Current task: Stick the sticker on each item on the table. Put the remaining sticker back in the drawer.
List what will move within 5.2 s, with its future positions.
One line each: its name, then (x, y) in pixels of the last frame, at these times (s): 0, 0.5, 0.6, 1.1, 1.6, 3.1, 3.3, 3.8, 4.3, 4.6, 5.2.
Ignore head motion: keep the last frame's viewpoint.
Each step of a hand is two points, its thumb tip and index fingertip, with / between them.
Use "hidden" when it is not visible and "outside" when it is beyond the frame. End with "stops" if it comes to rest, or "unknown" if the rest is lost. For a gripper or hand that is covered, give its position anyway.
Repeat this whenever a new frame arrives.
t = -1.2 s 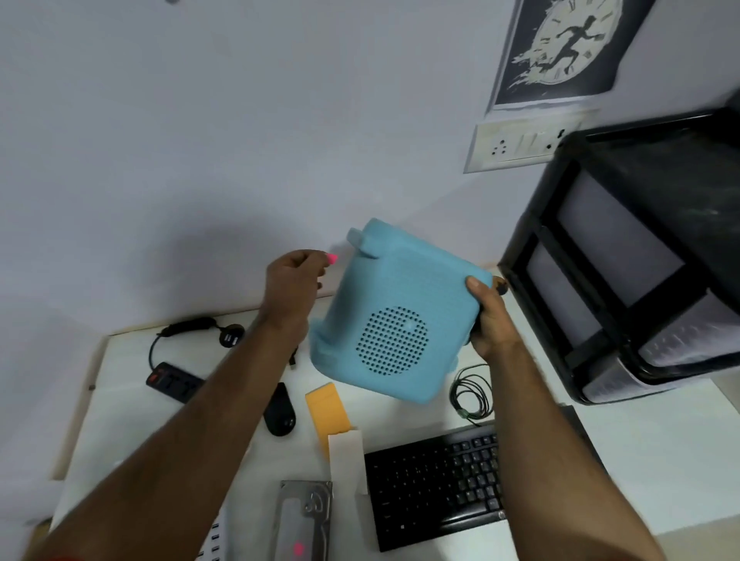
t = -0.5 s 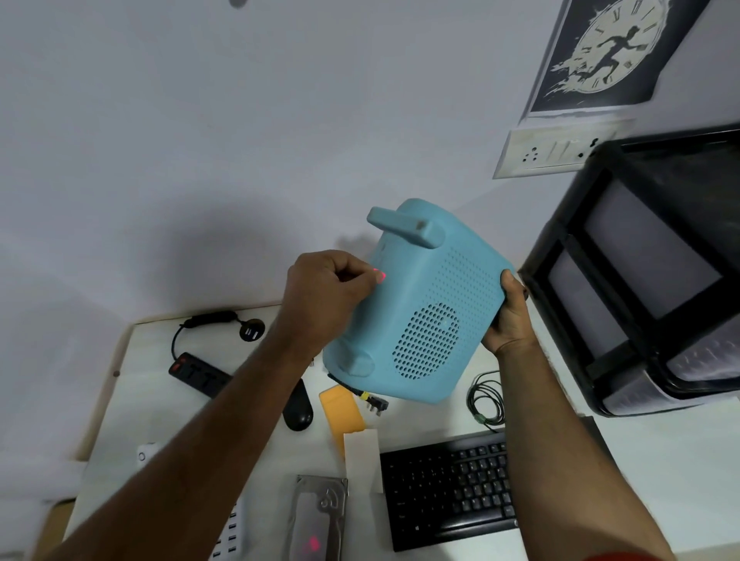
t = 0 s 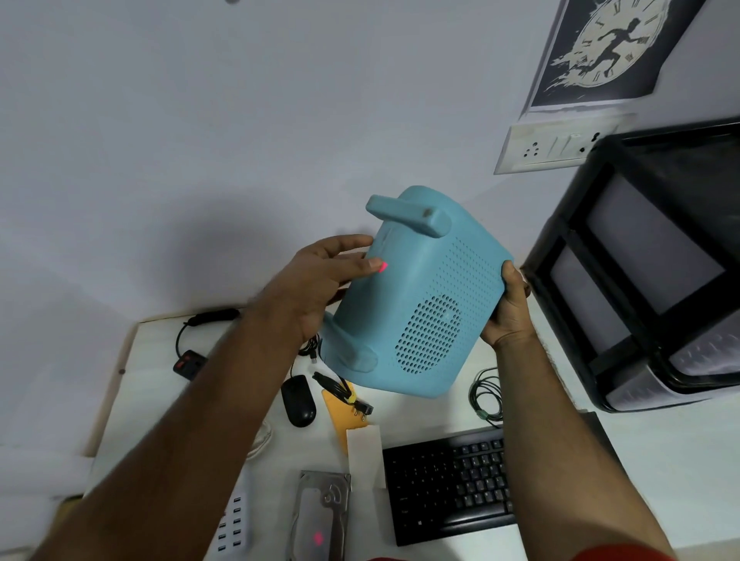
light blue fan heater: (419, 294) (417, 293) (416, 289) (415, 287) (432, 279) (436, 297) (421, 297) (413, 287) (410, 289) (397, 298) (397, 298)
left hand: (386, 265)/(375, 243) (379, 257)/(369, 246) (376, 255)/(370, 251) (365, 253)/(371, 248) (383, 259)/(368, 238) (407, 292)/(382, 249) (395, 293)/(368, 260) (371, 305)/(345, 292) (358, 315)/(338, 309) (341, 388)/(333, 387) (342, 485)/(335, 462)
right hand: (497, 262)/(461, 251) (494, 261)/(459, 250) (493, 259)/(459, 247) (488, 257)/(456, 249) (500, 248)/(473, 242) (412, 261)/(437, 217) (380, 266)/(398, 220) (352, 293)/(352, 247) (347, 289)/(342, 260) (352, 379)/(354, 374) (365, 462)/(372, 419)

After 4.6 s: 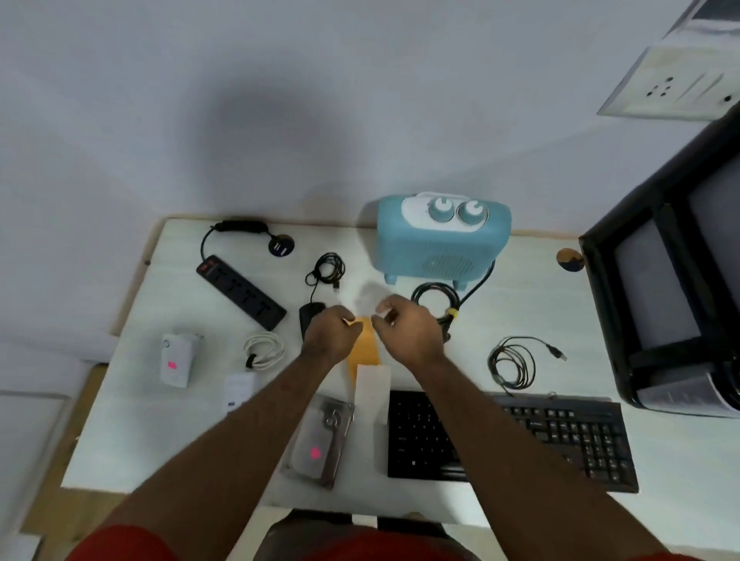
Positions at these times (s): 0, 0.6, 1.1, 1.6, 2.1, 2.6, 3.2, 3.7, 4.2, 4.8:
white sticker backing sheet: (372, 393) (372, 393) (391, 410) outside outside outside outside outside outside hidden
lavender plastic drawer: (719, 220) (719, 220) (719, 220) (719, 220) (719, 220) outside outside outside outside outside
left hand: (361, 325)/(353, 322) (345, 415)/(342, 392) (379, 411)/(376, 394) (674, 552)/outside outside outside outside outside outside outside
right hand: (375, 319)/(379, 314) (371, 399)/(385, 360) (406, 414)/(406, 414) outside outside outside outside outside outside outside

